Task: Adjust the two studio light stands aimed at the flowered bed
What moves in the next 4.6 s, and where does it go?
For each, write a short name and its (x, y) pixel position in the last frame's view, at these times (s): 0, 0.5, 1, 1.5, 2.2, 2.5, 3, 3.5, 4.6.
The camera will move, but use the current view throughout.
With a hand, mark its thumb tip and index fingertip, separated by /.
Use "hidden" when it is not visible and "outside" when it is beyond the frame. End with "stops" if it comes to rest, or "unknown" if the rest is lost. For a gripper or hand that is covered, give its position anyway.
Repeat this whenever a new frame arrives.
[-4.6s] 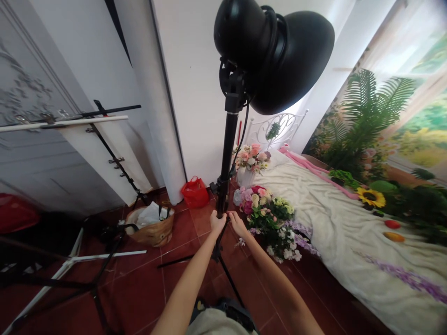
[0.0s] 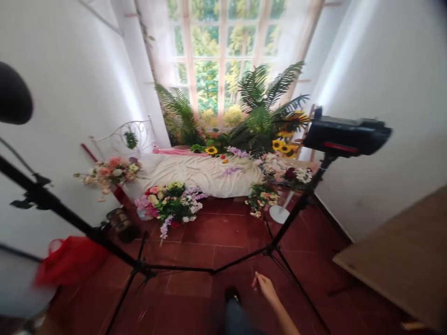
light stand with black red-striped LED light: (316, 179) (316, 179) (316, 179) (314, 171) (310, 172) (310, 172) (312, 168) stops
right hand: (254, 270)/(255, 283) (313, 255)/(308, 265) (337, 228)/(332, 238) (330, 205)/(325, 213) (326, 199)/(328, 203) (323, 197)/(330, 205) (324, 202)/(329, 204) (324, 201)/(322, 202) (312, 181)/(314, 175)

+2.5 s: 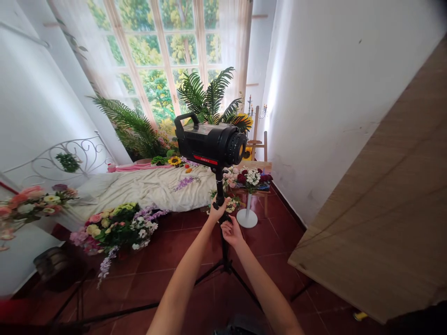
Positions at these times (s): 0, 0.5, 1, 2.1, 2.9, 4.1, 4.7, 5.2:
light stand with black red-striped LED light: (219, 187) (220, 183) (220, 184) (220, 182) (219, 133) (220, 172) stops
right hand: (229, 216)/(233, 225) (230, 222)/(234, 224) (229, 221)/(232, 221) (212, 200)/(217, 193) (209, 158)/(212, 155) (213, 189)/(216, 185) (228, 220)/(230, 225) (230, 216)/(231, 226)

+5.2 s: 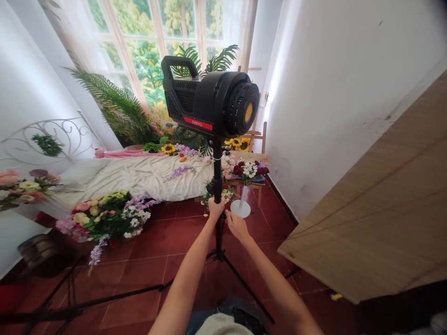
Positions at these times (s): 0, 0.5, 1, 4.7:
left hand: (224, 198)/(222, 204) (224, 198)/(222, 204) (224, 198)/(222, 204) outside
right hand: (227, 212)/(227, 222) (229, 216)/(226, 221) (226, 211)/(223, 221) outside

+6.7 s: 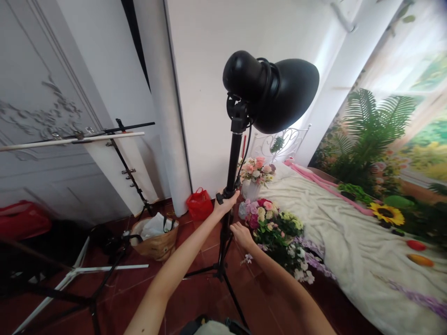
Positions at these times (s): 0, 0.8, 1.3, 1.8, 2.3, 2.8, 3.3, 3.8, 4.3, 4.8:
light stand with black dome reflector lamp: (235, 156) (235, 155) (235, 154) (233, 174) (230, 193) (231, 196) stops
left hand: (239, 191)/(235, 199) (239, 191)/(235, 200) (239, 192)/(236, 200) (237, 202)/(234, 209) (237, 216)/(232, 220) (235, 218)/(232, 221) stops
right hand: (234, 233)/(231, 231) (235, 231)/(231, 225) (237, 233)/(232, 230) (243, 284)/(235, 261) unknown

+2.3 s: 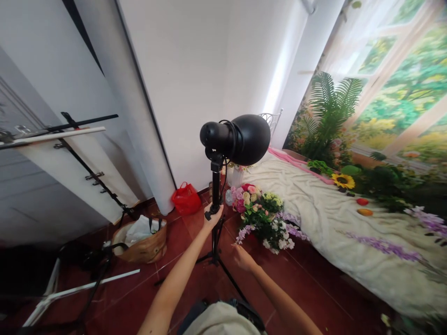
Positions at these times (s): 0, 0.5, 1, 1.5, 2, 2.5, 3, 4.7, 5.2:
light stand with black dome reflector lamp: (216, 184) (216, 187) (216, 189) (215, 190) (217, 190) (216, 190) (216, 189) (215, 192) (221, 201)
left hand: (225, 207)/(220, 211) (223, 209)/(220, 212) (222, 209)/(221, 211) (223, 210)/(221, 211) (222, 209)/(221, 210) (223, 210)/(221, 211) (222, 209)/(221, 212) (222, 218)/(219, 216) outside

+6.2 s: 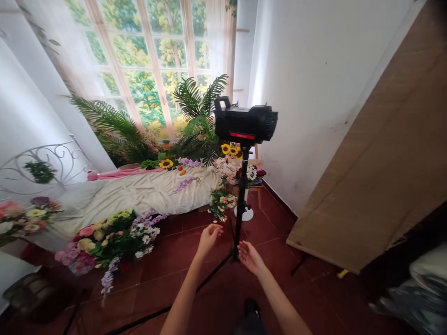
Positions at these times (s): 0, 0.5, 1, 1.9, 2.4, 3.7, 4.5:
light stand with black red-striped LED light: (244, 167) (245, 164) (243, 165) (243, 177) (242, 173) (240, 167) (241, 161)
left hand: (220, 228)/(222, 228) (253, 179)/(249, 178) (255, 178)/(251, 180) (255, 182)/(251, 186) (254, 182)/(250, 186) (247, 199)/(244, 194) (248, 197)/(245, 194)
right hand: (243, 242)/(241, 243) (252, 207)/(249, 208) (252, 201)/(256, 208) (257, 206)/(262, 208) (255, 210)/(261, 213) (241, 187)/(243, 180) (242, 182)/(243, 175)

